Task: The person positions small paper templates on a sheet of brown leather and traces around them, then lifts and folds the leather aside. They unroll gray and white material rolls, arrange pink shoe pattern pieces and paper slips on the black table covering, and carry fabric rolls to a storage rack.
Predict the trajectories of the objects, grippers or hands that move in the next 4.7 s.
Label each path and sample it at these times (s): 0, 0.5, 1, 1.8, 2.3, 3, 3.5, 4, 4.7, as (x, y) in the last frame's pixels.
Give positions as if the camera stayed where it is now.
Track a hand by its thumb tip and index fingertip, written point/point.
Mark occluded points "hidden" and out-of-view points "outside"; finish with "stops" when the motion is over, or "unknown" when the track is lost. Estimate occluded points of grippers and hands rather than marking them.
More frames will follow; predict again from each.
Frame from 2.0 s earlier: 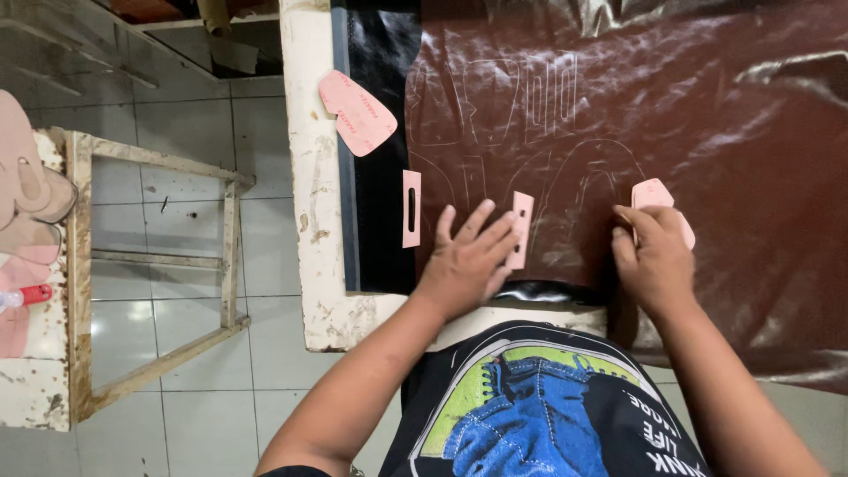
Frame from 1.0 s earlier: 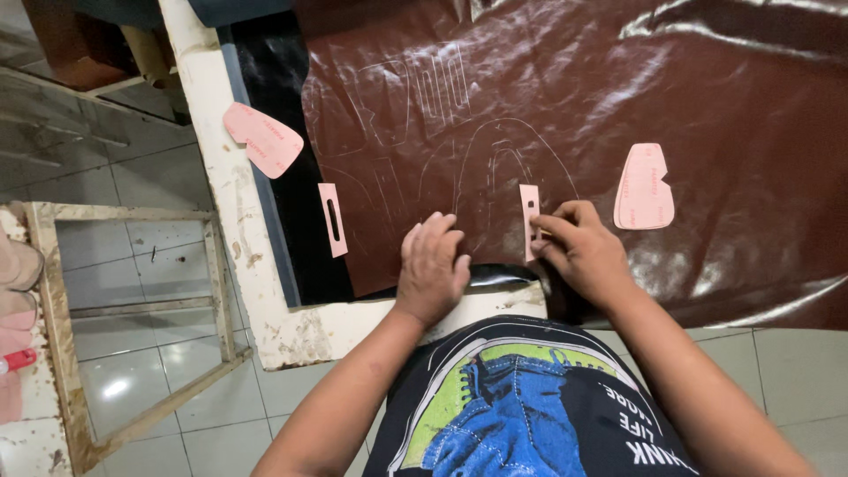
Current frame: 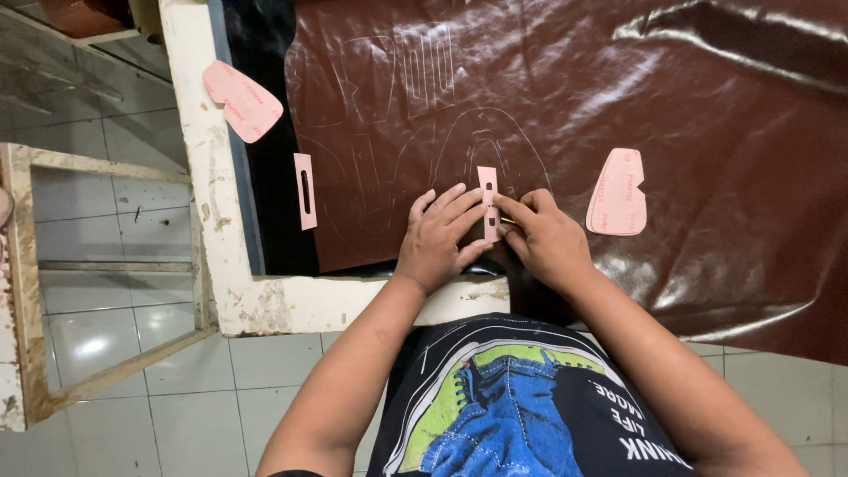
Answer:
pink strip template with two holes: (489, 203) (468, 198) (474, 194) (484, 194) (484, 202) (484, 208) stops
thin gold tracing pen: (507, 221) (487, 215) (496, 209) hidden hidden hidden (500, 244) (502, 243) (512, 183)
left hand: (490, 246)/(487, 206) (463, 236)/(463, 200) (469, 230)/(473, 202) (479, 228)/(481, 203) (479, 234)/(483, 214) (477, 236)/(480, 222) stops
right hand: (503, 231)/(498, 199) (479, 224)/(474, 193) (489, 218)/(484, 191) (602, 218)/(630, 193) (599, 218)/(629, 194) (595, 224)/(612, 206) (494, 252)/(494, 222) (500, 253)/(498, 224) (519, 187)/(513, 179)

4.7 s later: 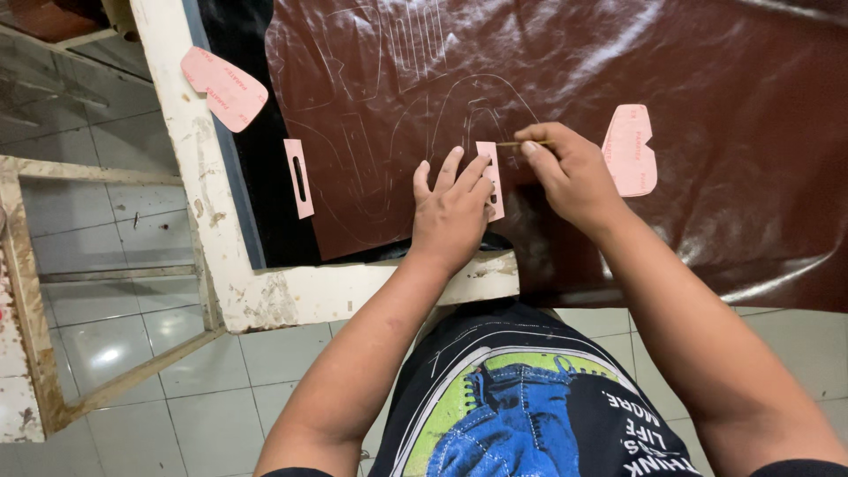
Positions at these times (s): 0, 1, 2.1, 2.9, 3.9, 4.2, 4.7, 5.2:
thin gold tracing pen: (522, 143) (502, 150) (495, 232) hidden (475, 139) (484, 137) (489, 157) (496, 168)
left hand: (489, 210)/(489, 190) (487, 212)/(488, 174) (484, 203)/(483, 190) (485, 221)/(479, 164) (480, 218)/(478, 177) (480, 219)/(474, 184) stops
right hand: (530, 147)/(522, 139) (506, 159)/(505, 150) (500, 240)/(494, 229) (488, 209)/(490, 200) (477, 143)/(478, 135) (487, 140)/(489, 133) (493, 160)/(494, 149) (500, 167)/(502, 161)

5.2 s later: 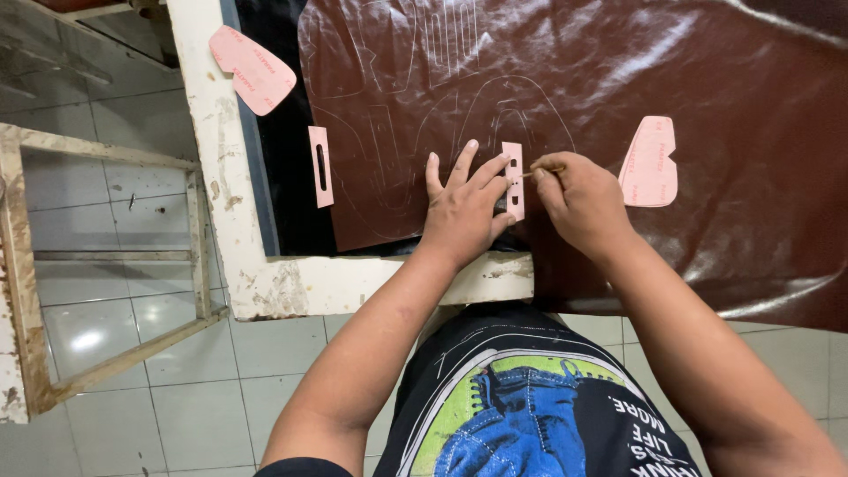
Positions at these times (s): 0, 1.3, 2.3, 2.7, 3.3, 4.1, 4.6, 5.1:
pink strip template with two holes: (514, 180) (515, 181) (511, 192) (475, 229) (419, 207) (359, 139) stops
thin gold tracing pen: (533, 174) (530, 207) hidden hidden (458, 216) (383, 156) (387, 156) (396, 136)
left hand: (512, 221)/(507, 188) (513, 221)/(509, 186) (507, 242)/(504, 199) (395, 289)/(381, 255) (368, 268)/(358, 245) (352, 171)/(345, 128) (357, 176)/(346, 128) (356, 177)/(345, 131)
right hand: (538, 173)/(538, 167) (534, 216)/(534, 207) (539, 232)/(524, 205) (492, 272)/(487, 242) (433, 223)/(435, 218) (371, 167)/(358, 129) (375, 165)/(368, 123) (400, 142)/(392, 138)

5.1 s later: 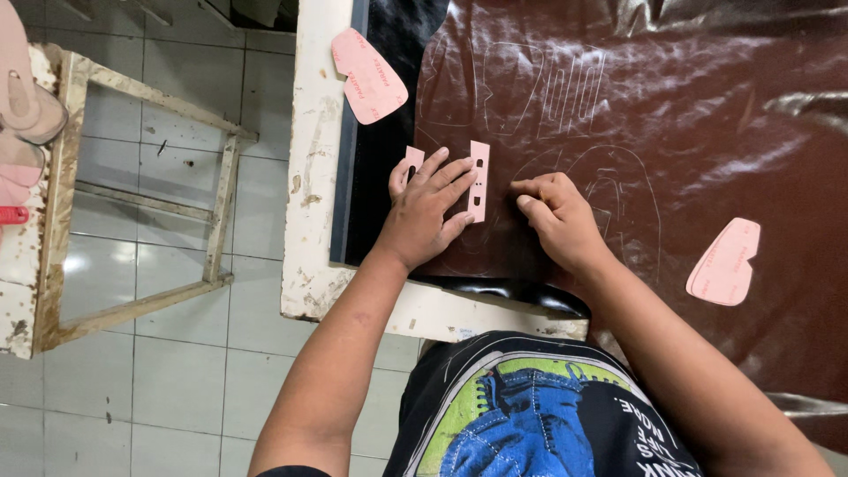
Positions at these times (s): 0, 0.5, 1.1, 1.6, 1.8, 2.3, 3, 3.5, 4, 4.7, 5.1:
pink strip template with two holes: (478, 182) (480, 180) (483, 244) (474, 259) (476, 257) (497, 254) stops
stack of pink notched templates: (725, 265) (725, 265) (730, 270) (729, 277) (731, 278) (783, 308) (808, 319) (744, 303) stops
thin gold tracing pen: (519, 189) hidden hidden hidden (777, 339) hidden hidden hidden hidden hidden hidden
left hand: (470, 219)/(475, 175) (472, 218)/(476, 176) (484, 293)/(485, 258) (478, 312)/(478, 276) (482, 310)/(482, 274) (552, 322)/(543, 287) (585, 352)/(575, 316) (580, 356)/(571, 318) (575, 351)/(567, 314) stops
right hand: (524, 198)/(513, 190) (545, 184)/(542, 196) (710, 309)/(764, 299) (715, 321)/(779, 317) (722, 323)/(795, 321) (800, 366)/outside (818, 373)/(824, 371) (770, 360)/(763, 352) (770, 355)/(766, 353) (783, 362)/(775, 356) (785, 360)/(776, 354)

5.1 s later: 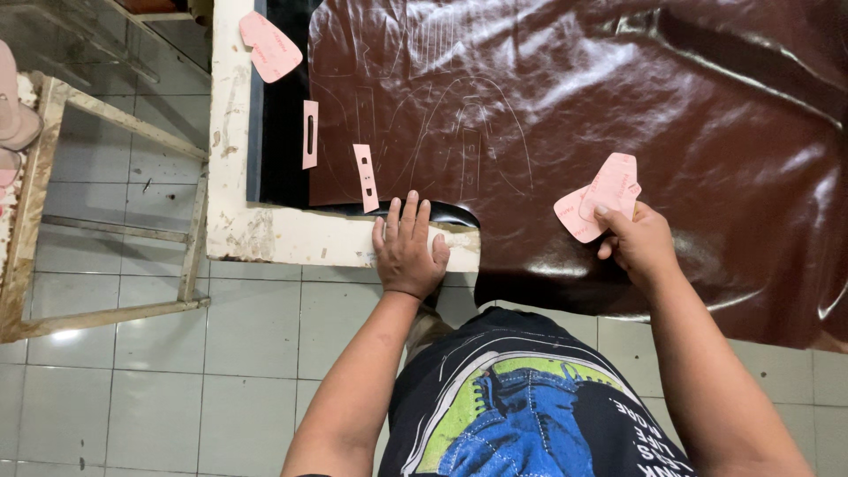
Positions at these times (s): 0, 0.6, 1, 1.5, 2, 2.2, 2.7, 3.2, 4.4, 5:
pink strip template with two holes: (366, 178) (366, 178) (366, 178) (366, 178) (366, 178) (366, 178) (359, 167) (313, 128) (266, 27) (286, 21)
pink strip template with long slot: (310, 134) (310, 134) (310, 134) (310, 134) (310, 134) (310, 134) (310, 134) (309, 123) (261, 27) (277, 7)
stack of pink notched templates: (602, 197) (599, 197) (598, 197) (599, 198) (595, 196) (598, 195) (595, 193) (594, 184) (414, 127) (355, 100)
left hand: (439, 239)/(425, 203) (438, 238)/(424, 203) (437, 237)/(423, 202) (436, 239)/(422, 203) (435, 238)/(422, 201) (431, 230)/(421, 203) (358, 188)/(351, 172) (310, 141)/(298, 135) (284, 28)/outside (356, 128)/(344, 93)
right hand: (598, 205)/(597, 207) (597, 206)/(597, 209) (596, 205)/(595, 209) (595, 205)/(596, 210) (592, 201)/(593, 206) (595, 201)/(595, 207) (591, 199)/(593, 208) (588, 192)/(590, 201) (421, 151)/(429, 153) (494, 155)/(503, 150)

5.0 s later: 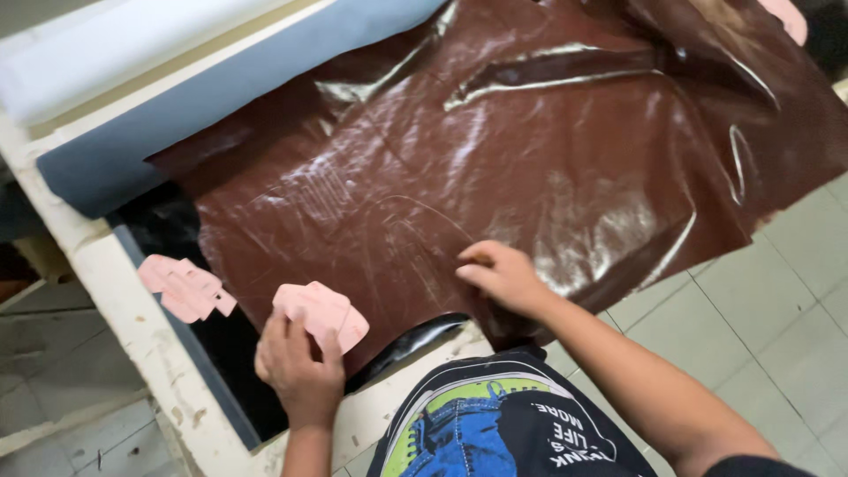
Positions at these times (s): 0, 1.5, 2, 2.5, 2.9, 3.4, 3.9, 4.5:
stack of pink notched templates: (319, 315) (372, 283) stops
thin gold tracing pen: hidden hidden hidden (747, 207) (770, 162) (760, 182) (780, 205) hidden
brown leather sheet with gray backing: (523, 172) (515, 162) (522, 148) (522, 149) (490, 154) (473, 162) (455, 171) (480, 156)
left hand: (331, 332)/(299, 310) (555, 258)/(514, 240) (554, 259)/(513, 238) (674, 83)/(672, 87) outside (599, 27)/(571, 3) outside (657, 58)/(597, 66)
right hand: (465, 272)/(465, 258) outside outside (741, 207)/(710, 175) (756, 179)/(755, 159) (741, 189)/(736, 179) (763, 208)/(753, 209) (772, 222)/(770, 211)

